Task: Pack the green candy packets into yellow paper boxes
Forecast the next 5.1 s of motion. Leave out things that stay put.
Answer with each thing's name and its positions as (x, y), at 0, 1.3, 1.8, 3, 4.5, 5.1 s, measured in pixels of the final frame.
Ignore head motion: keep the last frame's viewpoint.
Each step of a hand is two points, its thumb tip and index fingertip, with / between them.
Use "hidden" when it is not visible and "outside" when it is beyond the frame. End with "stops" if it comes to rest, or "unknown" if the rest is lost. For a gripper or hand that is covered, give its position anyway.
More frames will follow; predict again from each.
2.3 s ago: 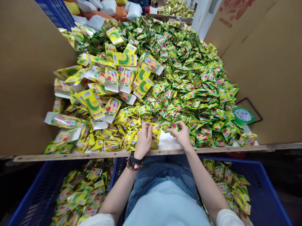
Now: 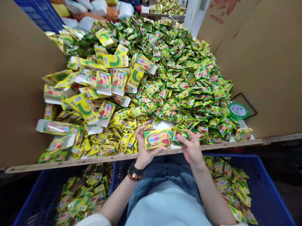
yellow paper box: (119, 82) (119, 82) (119, 82) (119, 82) (127, 87) (162, 123)
small bunch of candy packets: hidden hidden hidden (164, 143) (168, 144) (184, 131)
right hand: (178, 135)/(181, 132) (172, 147)/(170, 135) (165, 150)/(163, 142) (179, 150)/(173, 145) (170, 142)/(168, 141) (186, 133)/(185, 129)

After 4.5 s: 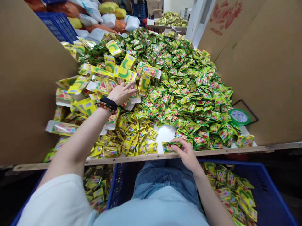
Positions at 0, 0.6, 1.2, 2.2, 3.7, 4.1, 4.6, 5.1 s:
yellow paper box: (133, 92) (164, 126) (173, 150) (164, 152) hidden hidden hidden hidden
yellow paper box: (109, 86) (109, 86) (109, 86) (109, 86) (109, 86) (109, 86) (109, 86) (148, 119)
small bunch of candy packets: (170, 147) (185, 134) (178, 142) hidden hidden hidden hidden hidden
small bunch of candy packets: hidden hidden hidden hidden (181, 137) (167, 140) (180, 146) (177, 138)
left hand: (133, 94)/(136, 91) (160, 132)/(166, 120) (174, 151)/(174, 142) (172, 156)/(165, 146) (154, 135)/(154, 135) (165, 137)/(162, 140) (141, 121)/(143, 120) (144, 123)/(147, 112)
right hand: (172, 145)/(170, 144) (187, 136)/(186, 133) (179, 143)/(173, 137) (167, 149)/(170, 133) (185, 139)/(181, 135) (171, 135)/(171, 137) (180, 143)/(179, 141) (181, 136)/(179, 136)

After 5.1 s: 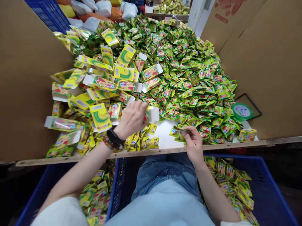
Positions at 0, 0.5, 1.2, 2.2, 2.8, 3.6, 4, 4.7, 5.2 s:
yellow paper box: (149, 114) (171, 142) (170, 143) (169, 148) hidden hidden hidden hidden hidden
yellow paper box: (100, 117) (100, 117) (100, 117) (100, 117) (100, 117) (100, 117) (100, 117) (148, 133) (168, 145)
small bunch of candy packets: hidden hidden hidden hidden hidden (167, 133) (172, 138) (183, 135) (175, 141)
left hand: (145, 118)/(147, 107) (172, 145)/(173, 133) (173, 144)/(172, 134) (173, 149)/(170, 138) (152, 133)/(150, 131) (157, 129)/(156, 130) (140, 135)/(146, 130) (147, 139)/(148, 127) (171, 150)/(166, 133)
right hand: (183, 131)/(181, 131) (180, 133)/(177, 130) (176, 145)/(168, 139) (170, 148)/(165, 138) (201, 149)/(198, 147) (171, 132)/(171, 131) (171, 140)/(173, 132) (186, 135)/(186, 130) (177, 139)/(170, 137)

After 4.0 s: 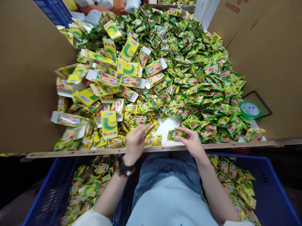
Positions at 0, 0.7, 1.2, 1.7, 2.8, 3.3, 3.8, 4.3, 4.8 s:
yellow paper box: (109, 124) (151, 130) (170, 143) (170, 142) (167, 144) (165, 142) (175, 151) hidden hidden
small bunch of candy packets: (175, 135) (187, 133) (178, 138) hidden hidden hidden hidden hidden hidden
left hand: (143, 132)/(148, 126) (150, 135)/(150, 123) (174, 147)/(169, 130) (176, 146)/(170, 132) (172, 148)/(166, 135) (170, 148)/(166, 135) (172, 150)/(168, 133) (144, 128)/(142, 123) (144, 127)/(140, 122)
right hand: (174, 137)/(176, 129) (190, 133)/(190, 128) (180, 137)/(173, 135) (175, 139)/(171, 137) (169, 142)/(162, 134) (166, 145)/(162, 134) (185, 152)/(178, 142) (168, 128)/(166, 127) (156, 126)/(158, 125)

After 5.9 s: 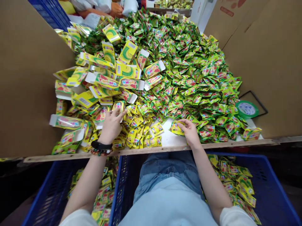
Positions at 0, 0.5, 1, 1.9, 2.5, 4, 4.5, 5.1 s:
yellow paper box: (118, 109) (123, 103) (125, 111) (166, 136) (168, 143) (169, 143) (169, 142) (167, 143)
small bunch of candy packets: (177, 128) (178, 132) (178, 132) (177, 131) (177, 142) hidden hidden hidden
left hand: (118, 123)/(127, 111) (119, 110)/(126, 104) (123, 117)/(133, 109) (166, 143)/(168, 126) (168, 149)/(170, 132) (177, 146)/(169, 131) (172, 145)/(167, 132) (173, 147)/(163, 132)
right hand: (176, 124)/(177, 122) (176, 128)/(177, 127) (178, 128)/(177, 128) (181, 129)/(175, 130) (177, 137)/(172, 140) (176, 141)/(173, 139) (170, 145)/(167, 145) (172, 143)/(171, 131)

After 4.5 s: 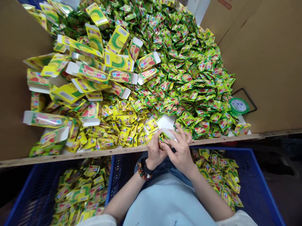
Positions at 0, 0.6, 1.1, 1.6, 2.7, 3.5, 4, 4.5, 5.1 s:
yellow paper box: (90, 113) (90, 113) (90, 113) (90, 113) (90, 113) (97, 112) (109, 106) (157, 130) (169, 141)
small bunch of candy packets: hidden hidden hidden hidden (165, 129) (176, 133) stops
left hand: (167, 143)/(162, 129) (169, 144)/(159, 130) (168, 144)/(163, 131) (167, 143)/(164, 132) (161, 128)/(160, 128) (91, 125)/(95, 113) (104, 111)/(114, 102) (156, 135)/(159, 121) (171, 145)/(169, 132)
right hand: (165, 143)/(163, 143) (167, 141)/(166, 129) (162, 144)/(159, 133) (166, 138)/(162, 130) (173, 132)/(167, 126) (177, 132)/(178, 128) (180, 131)/(178, 126) (184, 130)/(180, 126) (175, 134)/(171, 125)

